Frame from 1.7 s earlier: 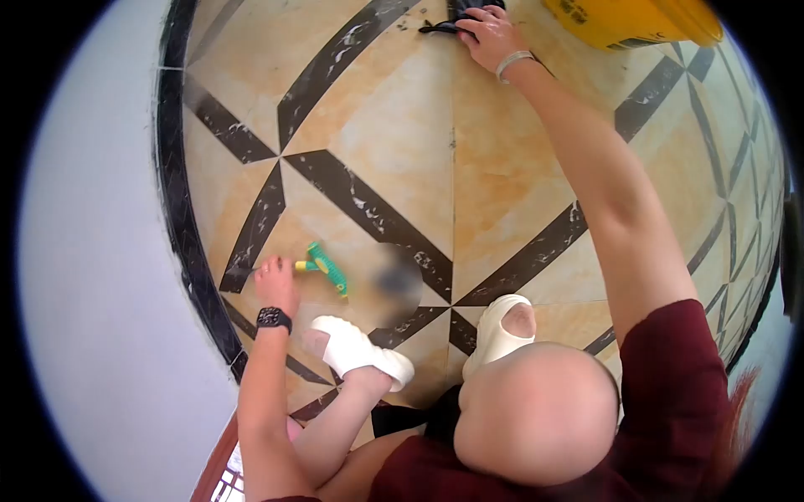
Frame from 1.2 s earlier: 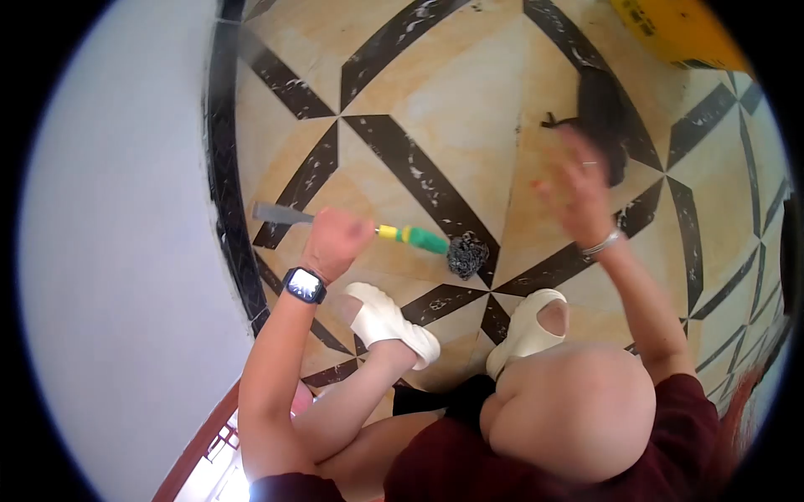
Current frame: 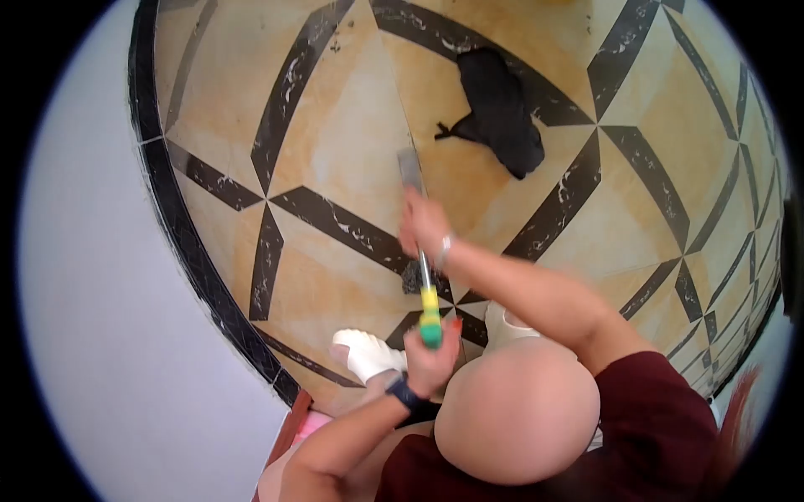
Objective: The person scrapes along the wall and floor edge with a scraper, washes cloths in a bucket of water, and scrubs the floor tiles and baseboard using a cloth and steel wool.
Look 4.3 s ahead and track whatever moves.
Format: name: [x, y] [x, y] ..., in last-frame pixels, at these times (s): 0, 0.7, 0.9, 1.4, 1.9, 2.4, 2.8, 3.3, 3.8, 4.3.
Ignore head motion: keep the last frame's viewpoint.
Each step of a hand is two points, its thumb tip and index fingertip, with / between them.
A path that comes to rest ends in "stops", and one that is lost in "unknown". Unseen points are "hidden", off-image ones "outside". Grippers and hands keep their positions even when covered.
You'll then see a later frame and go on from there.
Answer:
metal scraper with green and yellow handle: [422, 255] [412, 236] [345, 117] [375, 87] [633, 77] [715, 190] [712, 195] [719, 237] [717, 226] [626, 269]
left hand: [456, 325]/[449, 341] [431, 312]/[435, 322] [353, 166]/[374, 197] [357, 156]/[386, 178] [648, 108]/[632, 133] [703, 217]/[681, 229] [710, 220]/[687, 237] [707, 253]/[688, 262] [708, 257]/[689, 264] [584, 298]/[561, 301]
right hand: [407, 186]/[416, 217] [399, 172]/[399, 205] [336, 77]/[335, 100] [391, 18]/[375, 48] [599, 44]/[600, 57] [677, 133]/[680, 147] [671, 140]/[676, 154] [693, 177]/[692, 193] [688, 166]/[688, 183] [629, 224]/[613, 234]

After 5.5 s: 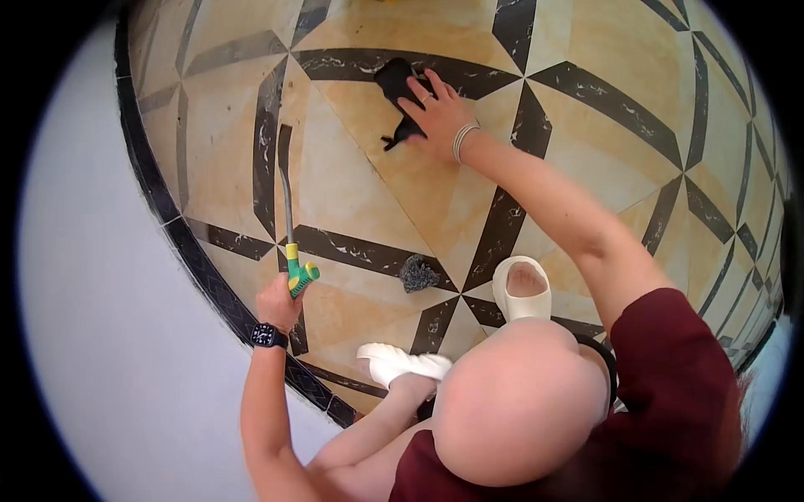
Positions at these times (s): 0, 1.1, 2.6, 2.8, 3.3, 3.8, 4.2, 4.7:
metal scraper with green and yellow handle: [289, 223] [307, 224] stops
dark grey and olive green cloth: [406, 95] [401, 132] [433, 152] [418, 144] [410, 148] [396, 151] [397, 160] [392, 170]
steel wool scrubber: [418, 272] [405, 240] [674, 253] [652, 252] [652, 246] [623, 182] [561, 181] [586, 40]
left hand: [304, 284]/[291, 282] [410, 247]/[402, 228] [446, 171]/[463, 138] [465, 175]/[474, 135] [456, 187]/[454, 145] [421, 204]/[427, 171] [435, 204]/[424, 172] [436, 208]/[420, 177]
right hand: [408, 131]/[406, 101] [408, 167]/[413, 136] [664, 257]/[664, 257] [657, 258]/[658, 257] [643, 247]/[644, 243] [605, 199]/[604, 195] [562, 192]/[562, 194] [613, 58]/[613, 59]

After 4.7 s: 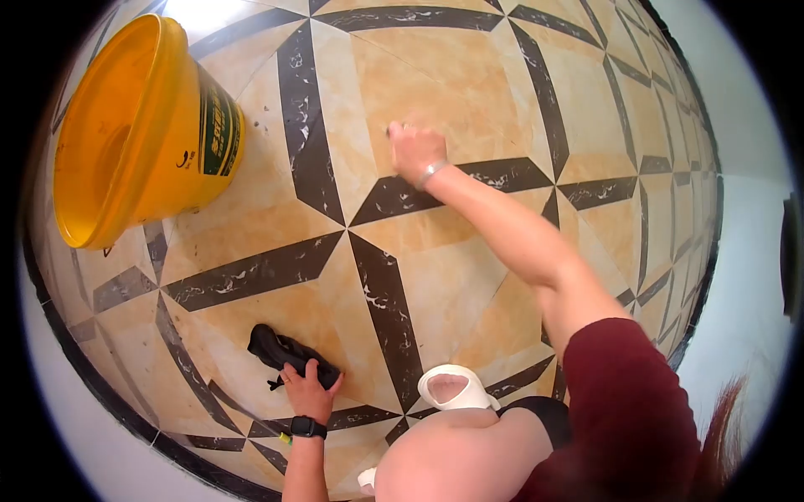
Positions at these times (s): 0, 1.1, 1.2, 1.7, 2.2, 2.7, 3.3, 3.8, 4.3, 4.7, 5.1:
dark grey and olive green cloth: [291, 356] [289, 354] [289, 354] [285, 352] [304, 389] [346, 413] [351, 415] [383, 422] [412, 427] [224, 408] [391, 357]
steel wool scrubber: [392, 131] [342, 57] [269, 104] [263, 243] [242, 316] [296, 386] [204, 348] [459, 326] [415, 348] [421, 323] [493, 283]
left hand: [339, 378]/[313, 362] [335, 377]/[313, 363] [334, 378]/[314, 363] [330, 379]/[311, 363] [345, 412]/[327, 406] [374, 438]/[360, 429] [373, 428]/[365, 420] [179, 386]/[166, 382] [420, 443]/[426, 433] [226, 367]/[213, 364] [424, 376]/[418, 360]
right hand: [428, 130]/[430, 127] [329, 64]/[332, 63] [282, 106]/[286, 105] [270, 226]/[271, 219] [255, 332]/[257, 322] [288, 375]/[285, 375] [222, 341]/[219, 332] [424, 340]/[424, 338] [382, 363]/[383, 355] [391, 331]/[392, 327] [480, 274]/[480, 278]

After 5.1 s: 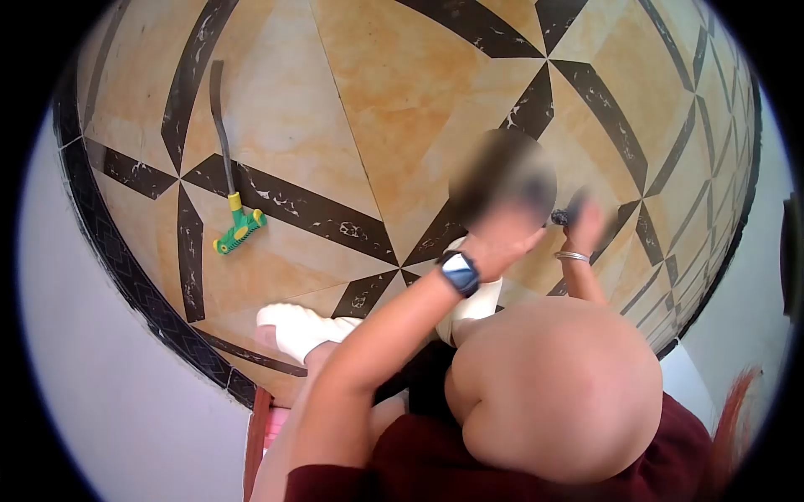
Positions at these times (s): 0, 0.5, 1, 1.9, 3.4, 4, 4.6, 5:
dark grey and olive green cloth: [509, 182] [296, 104] [389, 342] [245, 70] [143, 117] hidden hidden hidden
steel wool scrubber: [565, 216] [562, 183] [512, 128] [509, 168] [399, 17] stops
left hand: [527, 226]/[538, 205] [313, 81]/[309, 56] [352, 349]/[354, 355] [275, 91]/[258, 65] [91, 148]/[128, 76] unknown
right hand: [590, 194]/[583, 198] [576, 171]/[572, 169] [510, 126]/[506, 106] [526, 144]/[516, 143] [167, 43]/[193, 25] unknown

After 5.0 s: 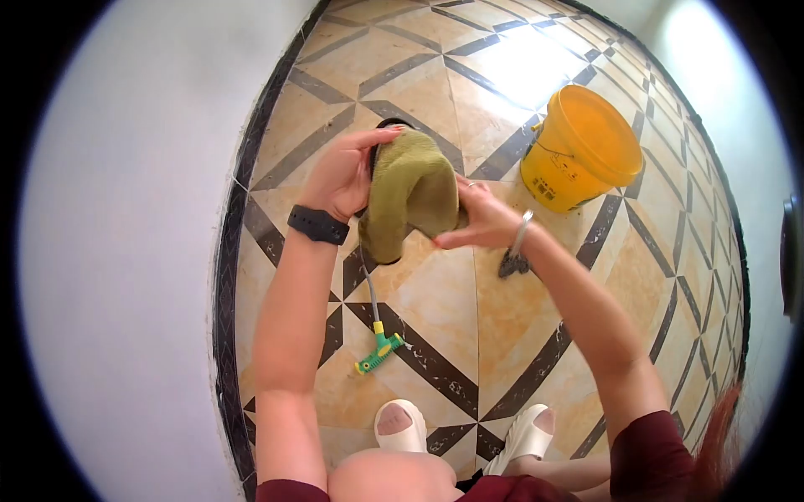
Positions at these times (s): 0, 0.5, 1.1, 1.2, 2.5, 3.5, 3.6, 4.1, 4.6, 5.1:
metal scraper with green and yellow handle: [374, 304] [374, 304] [322, 290] [336, 274] [414, 229] [414, 229] [414, 229] [414, 229] [414, 229] [394, 226]
dark grey and olive green cloth: [410, 191] [590, 271] outside [565, 500] [594, 492] [676, 312] [668, 275] [547, 250] [518, 207] [501, 266]
steel wool scrubber: [513, 265] [513, 265] [513, 265] [513, 265] [510, 267] hidden hidden [398, 251] [421, 253] [404, 236]
left hand: [384, 128]/[407, 132] [461, 264]/[467, 266] [336, 286]/[341, 282] [345, 282]/[352, 279] [510, 277]/[516, 254] [357, 364]/[339, 354] [395, 366]/[377, 360] [413, 255]/[397, 240] [422, 254]/[427, 237] [408, 230]/[403, 210]
right hand: [443, 226]/[431, 184] [632, 262]/[604, 245] [568, 501]/outside [566, 486]/[566, 489] [597, 478]/[597, 491] [668, 309]/[674, 308] [659, 277]/[665, 274] [555, 293]/[552, 275] [500, 214]/[519, 202] [486, 278]/[499, 267]

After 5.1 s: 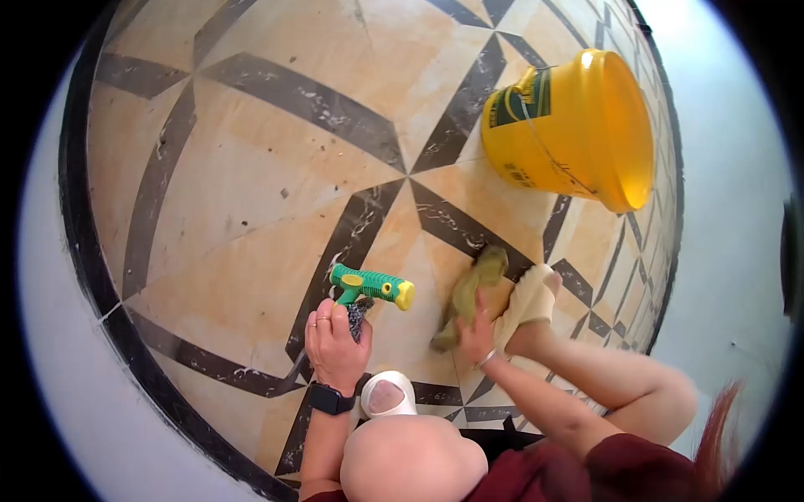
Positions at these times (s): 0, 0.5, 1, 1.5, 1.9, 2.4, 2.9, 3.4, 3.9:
metal scraper with green and yellow handle: [337, 320] [266, 358] [273, 369] [378, 354] [384, 337] [400, 317] stops
dark grey and olive green cloth: [471, 295] [369, 49] [355, 290] [276, 91] [282, 335] [256, 197] [322, 494] [237, 388] [324, 496]
steel wool scrubber: [353, 319] [276, 364] [271, 370] [286, 341] [299, 315] [318, 281] [313, 291] stops
left hand: [360, 322]/[345, 307] [283, 361]/[256, 357] [269, 362]/[250, 359] [420, 340]/[406, 322] [441, 320]/[439, 305] [332, 308]/[268, 314] outside/[319, 501] [259, 383]/[239, 398] outside
right hand: [457, 317]/[468, 293] [349, 12]/[358, 14] [381, 332]/[354, 327] [266, 102]/[264, 82] [307, 352]/[290, 360] [206, 175]/[225, 138] [345, 435]/[321, 433] [319, 403]/[308, 399] [289, 394]/[276, 385]

